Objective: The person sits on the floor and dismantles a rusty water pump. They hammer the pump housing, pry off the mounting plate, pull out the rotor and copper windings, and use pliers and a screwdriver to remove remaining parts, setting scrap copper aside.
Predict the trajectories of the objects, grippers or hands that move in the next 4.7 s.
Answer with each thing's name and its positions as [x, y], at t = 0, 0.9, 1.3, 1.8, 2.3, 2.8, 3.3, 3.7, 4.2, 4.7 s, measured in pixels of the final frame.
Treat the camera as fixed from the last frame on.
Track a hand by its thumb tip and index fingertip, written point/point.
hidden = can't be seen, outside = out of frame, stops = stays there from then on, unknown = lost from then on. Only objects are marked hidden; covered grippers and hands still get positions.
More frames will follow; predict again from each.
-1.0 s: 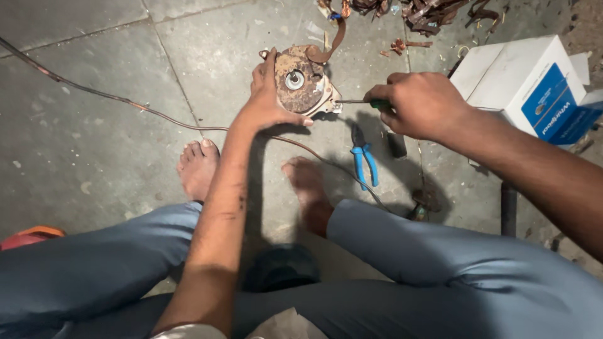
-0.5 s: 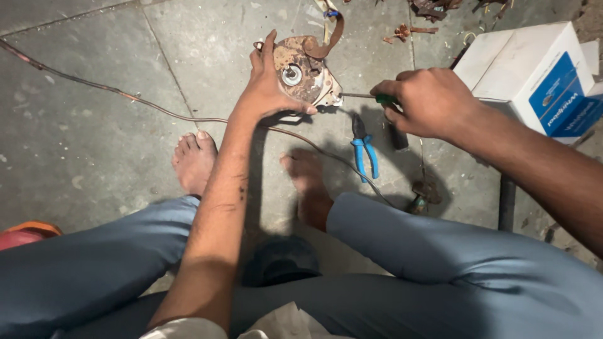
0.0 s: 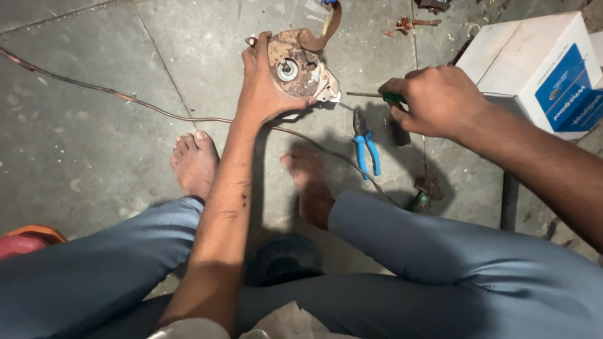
rusty metal pump motor: [297, 66] [298, 66] [302, 68] [306, 64] [306, 62] [310, 62] stops
green-handled screwdriver: [388, 97] [361, 98] [348, 97] [337, 101] [337, 105] [339, 110] [383, 123] [375, 114] [373, 110] [370, 109]
left hand: [312, 103]/[262, 31] [308, 107]/[266, 28] [311, 108]/[271, 26] [309, 107]/[279, 17] [310, 104]/[278, 15] [312, 108]/[283, 16] stops
right hand: [396, 112]/[388, 91] [342, 111]/[346, 94] [327, 110]/[330, 92] [319, 110]/[324, 97] [323, 109]/[330, 89] [332, 112]/[342, 88] [387, 136]/[379, 114] [385, 123]/[374, 108] [386, 120]/[373, 106] [389, 119]/[373, 105]

